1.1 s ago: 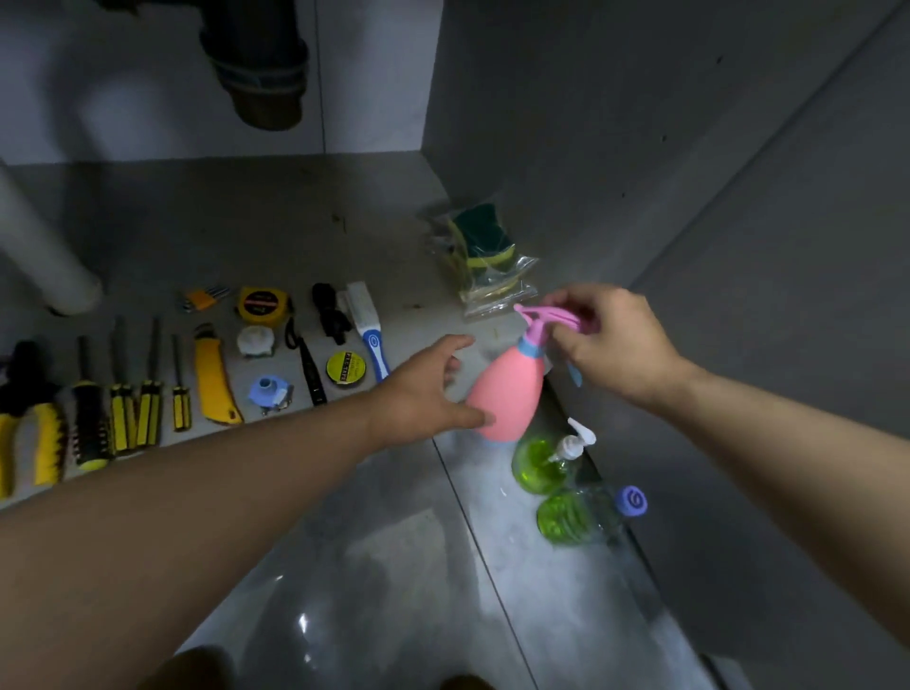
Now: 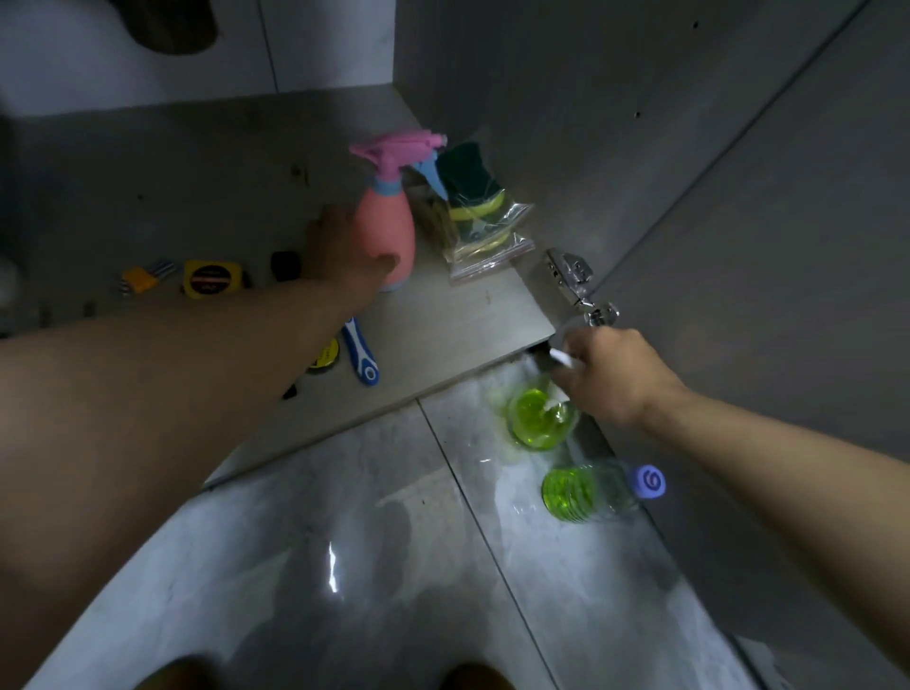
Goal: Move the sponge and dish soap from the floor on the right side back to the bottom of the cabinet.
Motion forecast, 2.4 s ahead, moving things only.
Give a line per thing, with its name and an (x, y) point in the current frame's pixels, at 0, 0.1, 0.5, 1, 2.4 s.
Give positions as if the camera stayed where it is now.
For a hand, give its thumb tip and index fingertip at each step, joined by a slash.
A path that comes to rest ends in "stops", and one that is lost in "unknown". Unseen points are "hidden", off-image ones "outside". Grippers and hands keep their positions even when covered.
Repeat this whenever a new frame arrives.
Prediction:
round green soap bottle with white pump: (545, 413) (540, 384) (479, 295) (409, 310) (424, 310)
clear blue-capped bottle of green liquid: (594, 489) (594, 489) (594, 489) (594, 495) (519, 277)
left hand: (395, 255)/(352, 216) (378, 259)/(331, 225) (499, 348)/(470, 257) (436, 344)/(397, 280) (444, 342)/(406, 283)
right hand: (559, 372)/(576, 373) (559, 314)/(584, 327) (521, 229)/(527, 251) (595, 505)/(625, 459) (489, 287)/(545, 269)

